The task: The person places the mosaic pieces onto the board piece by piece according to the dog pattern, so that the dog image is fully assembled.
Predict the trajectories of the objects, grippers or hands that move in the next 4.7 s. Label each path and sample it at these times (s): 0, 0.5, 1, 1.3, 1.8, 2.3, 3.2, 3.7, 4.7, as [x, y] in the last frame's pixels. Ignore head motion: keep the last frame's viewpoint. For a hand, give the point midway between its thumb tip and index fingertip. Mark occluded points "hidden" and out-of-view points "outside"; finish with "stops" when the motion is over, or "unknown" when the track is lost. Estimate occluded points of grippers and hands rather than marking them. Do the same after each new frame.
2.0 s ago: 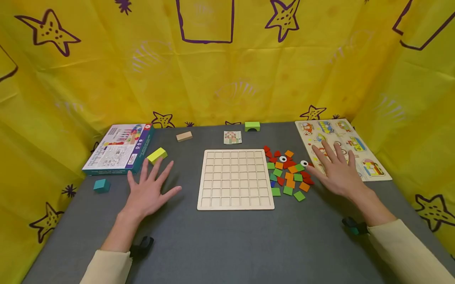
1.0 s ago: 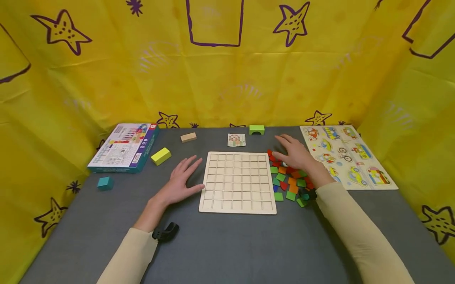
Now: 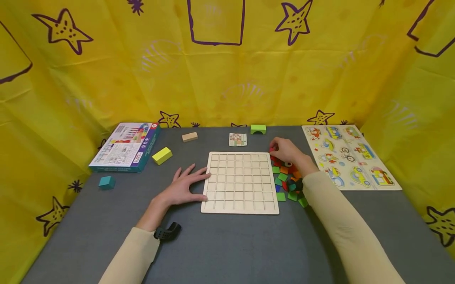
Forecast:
red quarter-circle tile: [272, 150] [264, 149] [244, 151] [234, 153] [222, 157] stops
right hand: [269, 151] [261, 147] [243, 149] [233, 153] [219, 155] [220, 157] [251, 152] [271, 153] [291, 158]

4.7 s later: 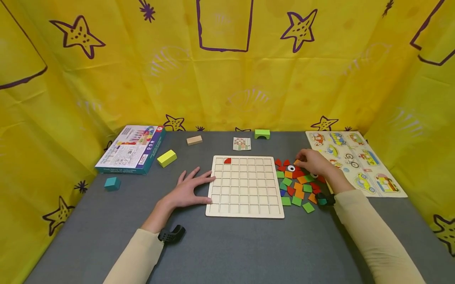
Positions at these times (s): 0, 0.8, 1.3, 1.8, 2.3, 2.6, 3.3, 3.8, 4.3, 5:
orange square tile: [298, 163] [263, 158] [241, 159] [235, 160] stops
red quarter-circle tile: [279, 163] [279, 163] [279, 163] [279, 163] [279, 163] [279, 163] [279, 163] [278, 161] [271, 158] [247, 159]
right hand: [295, 163] [259, 155] [236, 157] [230, 159] [236, 157] [253, 155] [277, 161] [276, 160] [268, 154] [244, 156]

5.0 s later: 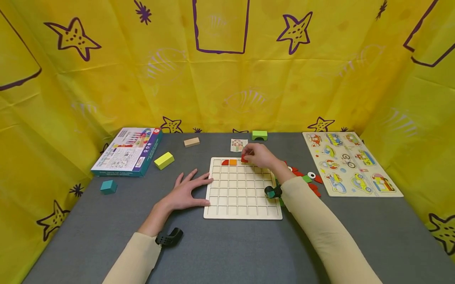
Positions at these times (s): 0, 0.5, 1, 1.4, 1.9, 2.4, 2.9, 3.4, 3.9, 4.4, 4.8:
red quarter-circle tile: [284, 164] [284, 164] [284, 164] [284, 164] [284, 164] [284, 164] [281, 162] [255, 161] [224, 165] [217, 168] [215, 169]
right hand: [241, 157] [236, 161] [237, 160] [252, 157] [275, 159] [283, 164] [280, 161] [255, 160] [223, 164] [214, 167] [213, 169]

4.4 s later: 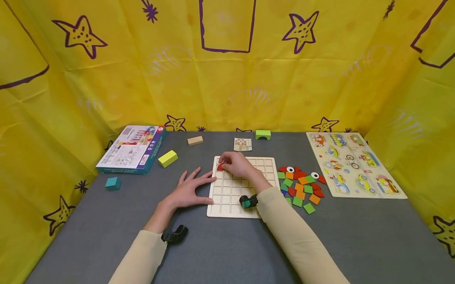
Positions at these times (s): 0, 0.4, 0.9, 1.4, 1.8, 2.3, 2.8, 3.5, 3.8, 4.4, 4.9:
green square tile: [281, 175] [281, 175] [281, 175] [281, 175] [281, 175] [281, 175] [281, 175] [281, 175] [282, 174] [281, 173] [258, 172]
right hand: [218, 166] [217, 167] [220, 165] [241, 162] [264, 162] [279, 166] [287, 170] [279, 177] [279, 176] [279, 171] [255, 170]

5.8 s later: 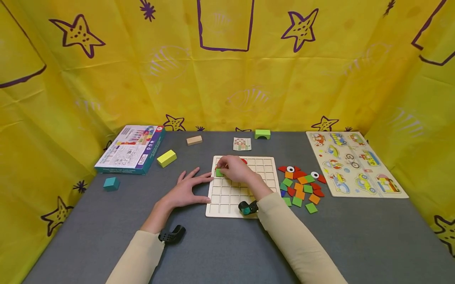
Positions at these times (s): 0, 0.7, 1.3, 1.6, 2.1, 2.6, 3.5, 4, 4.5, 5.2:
red quarter-circle tile: [282, 168] [282, 168] [282, 168] [282, 168] [282, 168] [282, 168] [281, 168] [281, 166] [262, 168] [226, 179]
right hand: [216, 171] [218, 171] [255, 165] [270, 166] [284, 171] [289, 170] [280, 168] [278, 166] [260, 167] [225, 176]

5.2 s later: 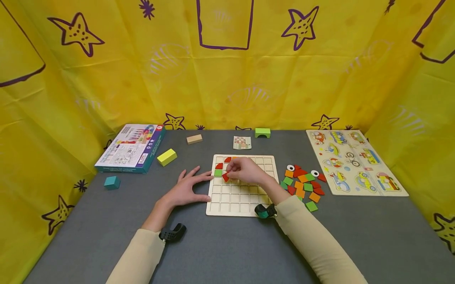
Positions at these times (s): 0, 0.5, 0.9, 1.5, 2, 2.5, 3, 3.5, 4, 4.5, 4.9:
red quarter-circle tile: [226, 177] [218, 181] stops
round white eye tile: [291, 167] [291, 167] [291, 167] [291, 167] [291, 167] [291, 167] [291, 167] [291, 167] [290, 166] [279, 162] [260, 162]
right hand: [225, 175] [217, 179] [215, 182] [214, 181] [223, 176] [248, 171] [276, 167] [288, 165] [288, 167] [276, 161] [258, 160]

